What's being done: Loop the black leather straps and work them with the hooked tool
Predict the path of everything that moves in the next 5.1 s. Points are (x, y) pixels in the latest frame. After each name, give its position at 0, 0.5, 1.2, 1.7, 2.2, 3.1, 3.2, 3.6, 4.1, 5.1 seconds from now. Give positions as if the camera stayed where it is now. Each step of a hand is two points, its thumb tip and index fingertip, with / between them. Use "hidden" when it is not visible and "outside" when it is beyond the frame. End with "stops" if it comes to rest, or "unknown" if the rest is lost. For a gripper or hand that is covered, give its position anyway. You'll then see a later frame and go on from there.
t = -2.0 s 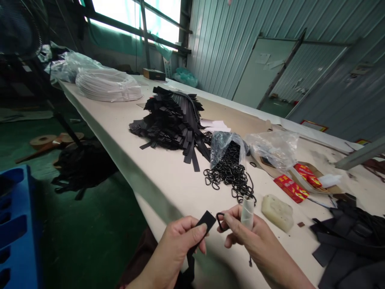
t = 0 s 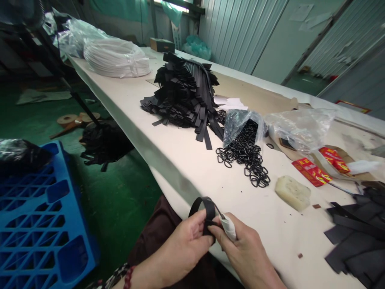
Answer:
black leather strap: (208, 213) (212, 216) (245, 226) (257, 235) (257, 236) (257, 236) (255, 236) (252, 232) (252, 223) (259, 229)
hooked tool with white wrapped handle: (229, 228) (235, 225) (252, 269) outside hidden hidden hidden hidden outside outside
left hand: (220, 242)/(227, 209) (225, 234)/(230, 215) (259, 247)/(255, 246) (264, 250)/(269, 250) (259, 250)/(266, 249) (253, 254)/(268, 256) (249, 255)/(262, 254) (239, 250)/(252, 247) (240, 241)/(268, 233) (247, 249)/(272, 245)
right hand: (213, 226)/(215, 232) (216, 221)/(217, 229) (254, 246)/(247, 244) (287, 279)/(266, 263) (289, 268)/(266, 271) (290, 266)/(278, 283) (284, 264)/(276, 284) (280, 262)/(264, 267) unknown

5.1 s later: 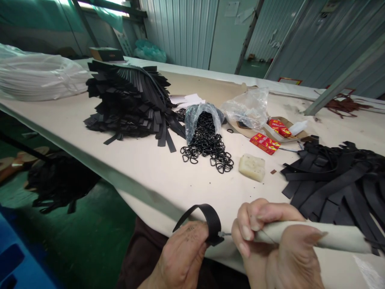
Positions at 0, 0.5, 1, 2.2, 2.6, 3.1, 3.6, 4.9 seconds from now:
black leather strap: (212, 219) (210, 221) (208, 225) (200, 226) (206, 231) (205, 234) (201, 232) (206, 248)
hooked tool with white wrapped handle: (310, 236) (277, 224) (257, 213) (232, 239) (234, 242) (229, 245) (224, 231) outside
left hand: (204, 244)/(221, 231) (209, 249)/(223, 251) (207, 242)/(214, 267) (202, 240)/(211, 256) (203, 247)/(214, 239) (202, 249)/(217, 249) (200, 236)/(212, 228) (208, 269)/(215, 252)
right hand: (325, 237)/(266, 227) (286, 219)/(249, 226) (249, 200)/(233, 218) (203, 233)/(206, 243) (207, 240)/(216, 253) (207, 246)/(216, 260) (206, 230)/(209, 244) (220, 269)/(216, 274)

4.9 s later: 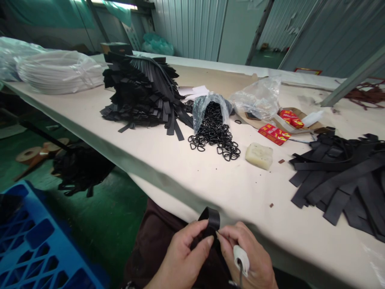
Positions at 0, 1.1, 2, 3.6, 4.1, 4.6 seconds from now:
black leather strap: (212, 220) (213, 222) (211, 222) hidden outside outside
hooked tool with white wrapped handle: (241, 259) (238, 232) (238, 233) hidden outside hidden
right hand: (224, 237)/(221, 240) (218, 232)/(220, 241) (217, 229)/(215, 241) unknown

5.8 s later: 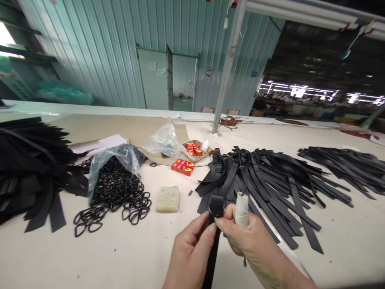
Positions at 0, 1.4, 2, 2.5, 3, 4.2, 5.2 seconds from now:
black leather strap: (214, 237) (196, 283) outside outside outside outside outside
hooked tool with white wrapped handle: (241, 212) (228, 244) (203, 252) (197, 255) outside outside outside
black metal D-ring: (217, 211) (198, 242) (180, 251) (179, 258) hidden hidden hidden
left hand: (217, 224)/(223, 218) (201, 263)/(207, 236) (183, 262)/(195, 260) (180, 269)/(193, 281) (151, 276)/outside outside outside
right hand: (215, 216)/(226, 228) (202, 247)/(208, 257) (183, 257)/(191, 269) (177, 258)/(181, 259) outside outside outside

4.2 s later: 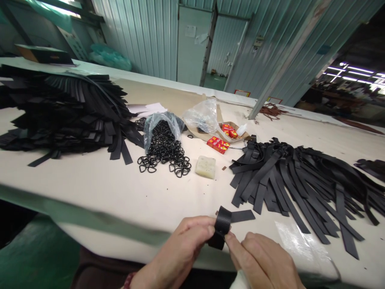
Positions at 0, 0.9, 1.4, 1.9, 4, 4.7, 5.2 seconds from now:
black leather strap: (222, 224) (213, 218) (195, 203) (169, 201) hidden hidden (161, 188)
hooked tool with white wrapped handle: (240, 282) (240, 259) (222, 238) (204, 219) (220, 156) (216, 160) (240, 172)
left hand: (217, 233)/(230, 231) (211, 230)/(223, 223) (192, 217)/(199, 220) (168, 209)/(176, 217) unknown
right hand: (238, 250)/(223, 239) (225, 235)/(221, 225) unknown

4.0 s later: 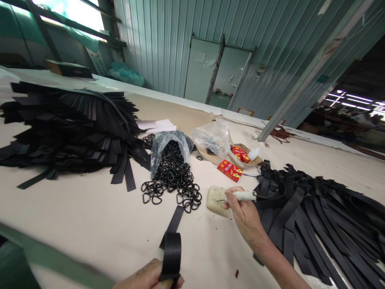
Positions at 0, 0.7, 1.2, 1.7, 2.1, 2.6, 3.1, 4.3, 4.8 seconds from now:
black leather strap: hidden hidden (174, 252) (196, 270) (202, 277) (201, 281) (195, 280) outside outside
hooked tool with white wrapped handle: (242, 196) (237, 201) (275, 228) (261, 277) outside outside (263, 288) hidden hidden
right hand: (228, 192)/(227, 198) (225, 198)/(224, 200) (261, 209)/(250, 219) (256, 253)/(237, 276) (253, 268)/(236, 277) (257, 268)/(235, 284) (237, 273)/outside unknown

